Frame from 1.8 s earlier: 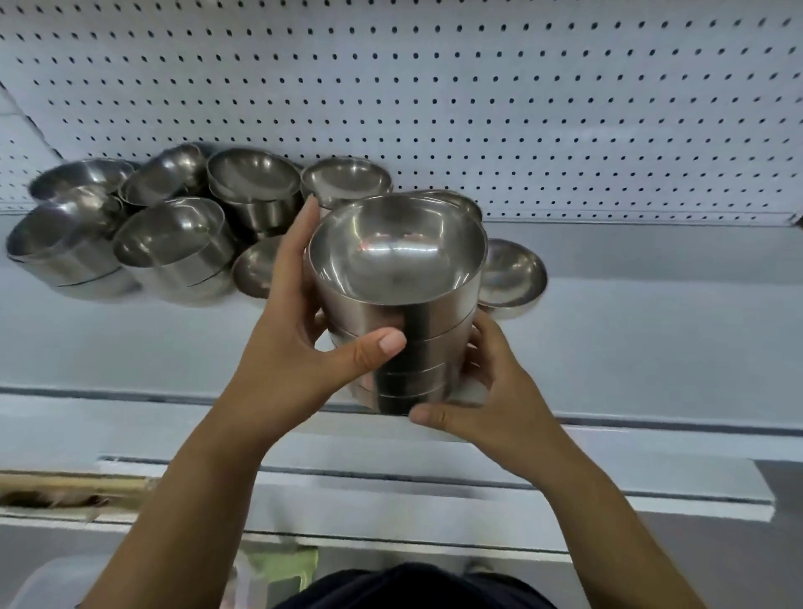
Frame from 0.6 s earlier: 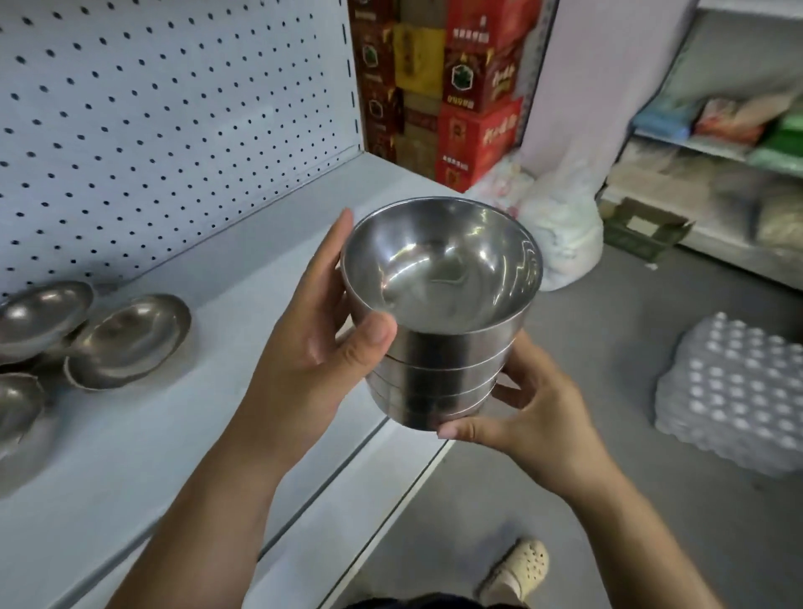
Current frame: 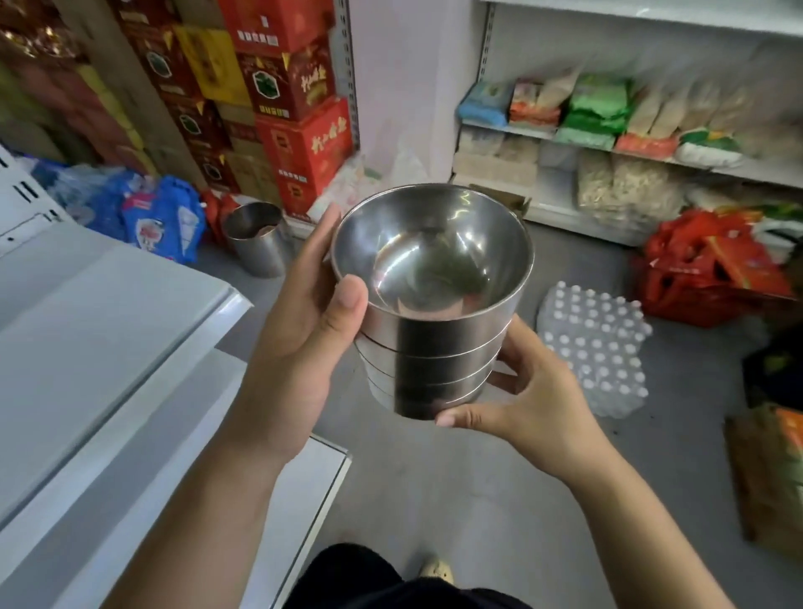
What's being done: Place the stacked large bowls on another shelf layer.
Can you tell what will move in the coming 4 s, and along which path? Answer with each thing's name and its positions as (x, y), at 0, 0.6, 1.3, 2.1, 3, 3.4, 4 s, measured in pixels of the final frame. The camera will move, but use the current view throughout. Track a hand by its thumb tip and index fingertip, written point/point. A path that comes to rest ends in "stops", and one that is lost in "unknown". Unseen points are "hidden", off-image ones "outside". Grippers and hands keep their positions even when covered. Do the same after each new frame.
stack of large steel bowls: (432, 299) (532, 77) outside outside outside outside outside
left hand: (369, 278)/(354, 208) (502, 77)/(504, 77) outside/(561, 4) outside outside outside outside
right hand: (438, 426)/(467, 313) (508, 212)/(539, 167) (559, 97)/(582, 71) (601, 40)/(621, 12) outside outside outside

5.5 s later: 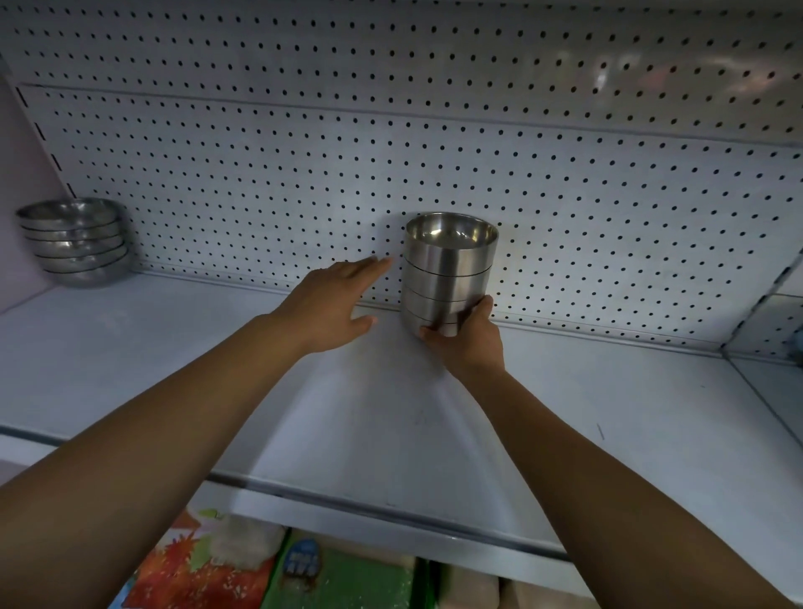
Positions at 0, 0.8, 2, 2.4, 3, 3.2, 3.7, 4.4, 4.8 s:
stack of large steel bowls: (448, 274) (292, 398) hidden hidden hidden hidden hidden hidden hidden
left hand: (374, 317)/(388, 253) outside unknown
right hand: (417, 326)/(468, 304) outside/(101, 547) unknown

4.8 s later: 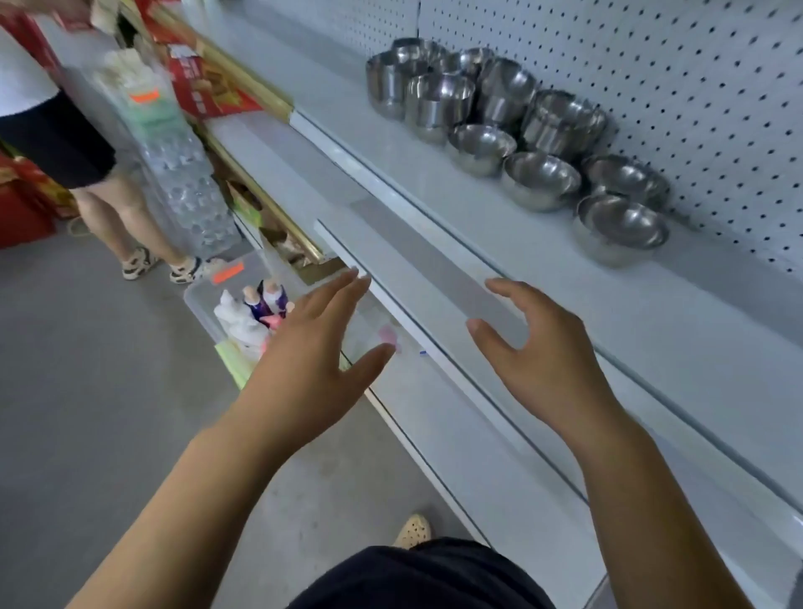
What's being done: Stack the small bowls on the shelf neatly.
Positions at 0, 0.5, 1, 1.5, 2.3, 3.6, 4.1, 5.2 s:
small steel bowl: (620, 229) (620, 229) (620, 229) (615, 225) (573, 169) (535, 177) (540, 187) (531, 182)
small steel bowl: (541, 181) (541, 181) (541, 181) (541, 184) (538, 201) (522, 196) (525, 204) (523, 196)
small steel bowl: (481, 148) (481, 148) (481, 148) (481, 148) (481, 148) (475, 149) (521, 114) (544, 170)
left hand: (393, 347)/(368, 274) (481, 268)/(465, 206) (525, 209)/(504, 160) (519, 196)/(518, 168) (507, 180)/(517, 163) (472, 160)/(458, 143) (491, 124)/(492, 102) (517, 166)/(525, 134)
right hand: (473, 318)/(484, 279) (579, 274)/(614, 246) (575, 235)/(655, 226) (580, 227)/(629, 230) (546, 173)/(593, 174) (510, 193)/(568, 160) (517, 195)/(572, 177) (550, 177)/(592, 184)

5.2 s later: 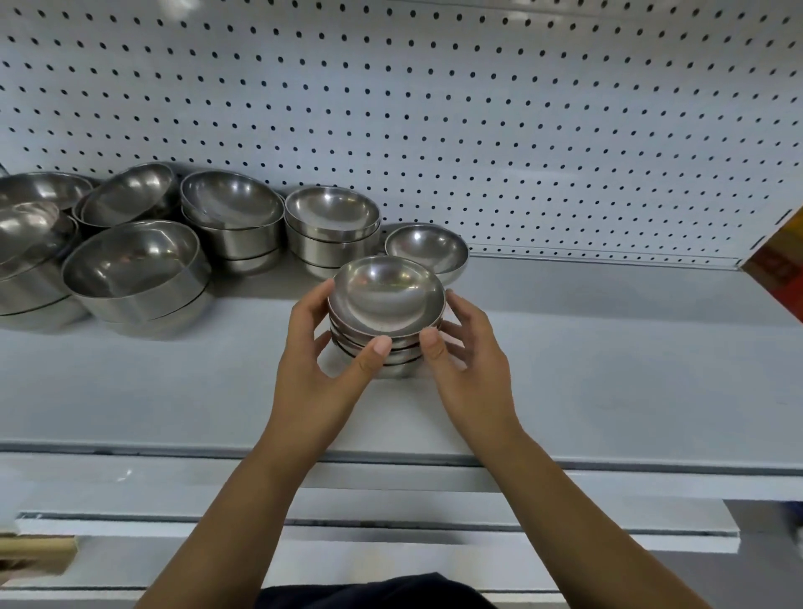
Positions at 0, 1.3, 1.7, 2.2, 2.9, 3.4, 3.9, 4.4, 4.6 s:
small steel bowl: (386, 345) (403, 335) (401, 339) (401, 341) (390, 346) (378, 336) stops
small steel bowl: (425, 252) (457, 215) (415, 254) (395, 284) (389, 285) (382, 280) (382, 282) (384, 287) (385, 294)
small steel bowl: (331, 212) (331, 212) (331, 212) (331, 212) (331, 212) (331, 212) (333, 213) (349, 209) (367, 243)
left hand: (384, 342)/(345, 282) (385, 317)/(341, 282) (348, 303)/(340, 282) (345, 307)/(346, 285) (331, 292)/(337, 289) (332, 234)/(307, 207) (335, 225)/(318, 226) (309, 233)/(300, 215) (325, 274)/(318, 252)
right hand: (423, 325)/(446, 292) (476, 250)/(486, 242) (443, 283)/(448, 263) (430, 320)/(426, 286) (411, 315)/(437, 265) (382, 338)/(428, 265) (383, 335)/(426, 273) (387, 342)/(425, 278) (379, 335)/(426, 278)

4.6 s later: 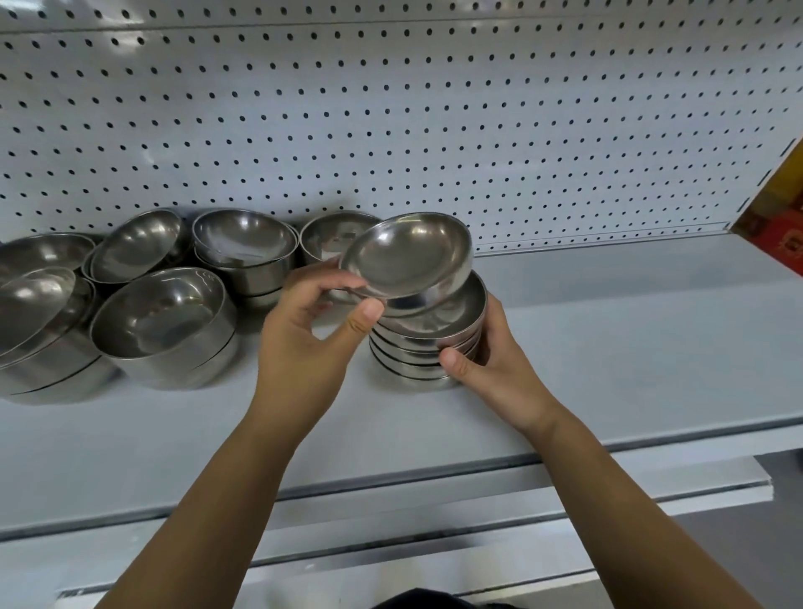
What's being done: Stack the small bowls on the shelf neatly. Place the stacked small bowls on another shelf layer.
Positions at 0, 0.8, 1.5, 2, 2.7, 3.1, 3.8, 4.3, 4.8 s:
small steel bowl: (425, 340) (421, 347) (614, 355) outside outside outside outside outside outside
small steel bowl: (424, 354) (420, 362) (601, 370) outside outside outside outside outside outside
small steel bowl: (427, 325) (423, 331) (623, 338) outside outside outside outside outside outside
small steel bowl: (429, 309) (423, 315) (632, 320) outside outside outside outside outside outside
small steel bowl: (406, 262) (426, 287) (623, 290) outside outside outside outside outside outside
left hand: (377, 300)/(364, 279) (411, 336)/(376, 265) (618, 353)/(562, 251) outside outside outside outside outside outside
right hand: (431, 350)/(456, 286) (421, 403)/(465, 293) (593, 407)/(661, 307) outside outside outside outside outside outside

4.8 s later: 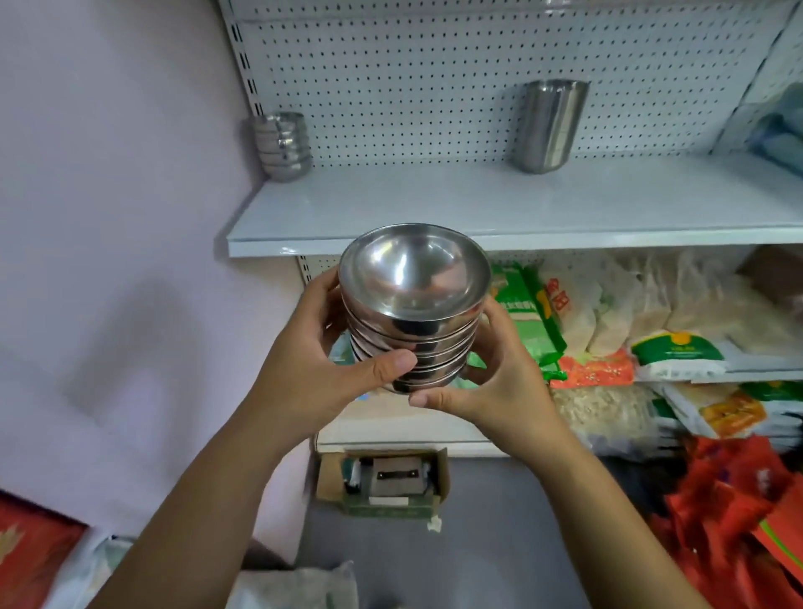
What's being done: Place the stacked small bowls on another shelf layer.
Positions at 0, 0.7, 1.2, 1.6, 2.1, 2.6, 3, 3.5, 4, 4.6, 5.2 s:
small steel bowl: (413, 349) (389, 190) (367, 184) (348, 178) (338, 160) (336, 151) (340, 150) (343, 151) (343, 151) hidden hidden
small steel bowl: (412, 364) (390, 205) (368, 197) (350, 190) (340, 172) (338, 161) (342, 160) (345, 162) (345, 162) hidden hidden
small steel bowl: (413, 331) (389, 172) (366, 169) (346, 164) (335, 148) (333, 141) (337, 139) (341, 141) (341, 141) hidden hidden
small steel bowl: (414, 311) (387, 158) (364, 157) (344, 154) (334, 139) (331, 132) (335, 130) (339, 132) (339, 132) hidden hidden
small steel bowl: (414, 278) (381, 140) (358, 144) (340, 141) (332, 128) (329, 121) (332, 119) (336, 121) (336, 121) hidden hidden
left hand: (412, 364)/(365, 268) (388, 204)/(349, 164) (370, 195)/(327, 169) (343, 187)/(310, 167) (318, 212)/(305, 217) (317, 213)/(304, 217) (317, 212)/(305, 216) (318, 210)/(304, 214) (342, 252)/(315, 249) (413, 516)/(380, 549) outside
right hand: (414, 405)/(457, 290) (398, 231)/(400, 162) (374, 215)/(369, 166) (352, 207)/(358, 164) (333, 183)/(356, 148) (328, 169)/(356, 141) (326, 166)/(358, 141) (341, 179)/(363, 156) (369, 222)/(355, 209) (404, 428)/(368, 434) outside

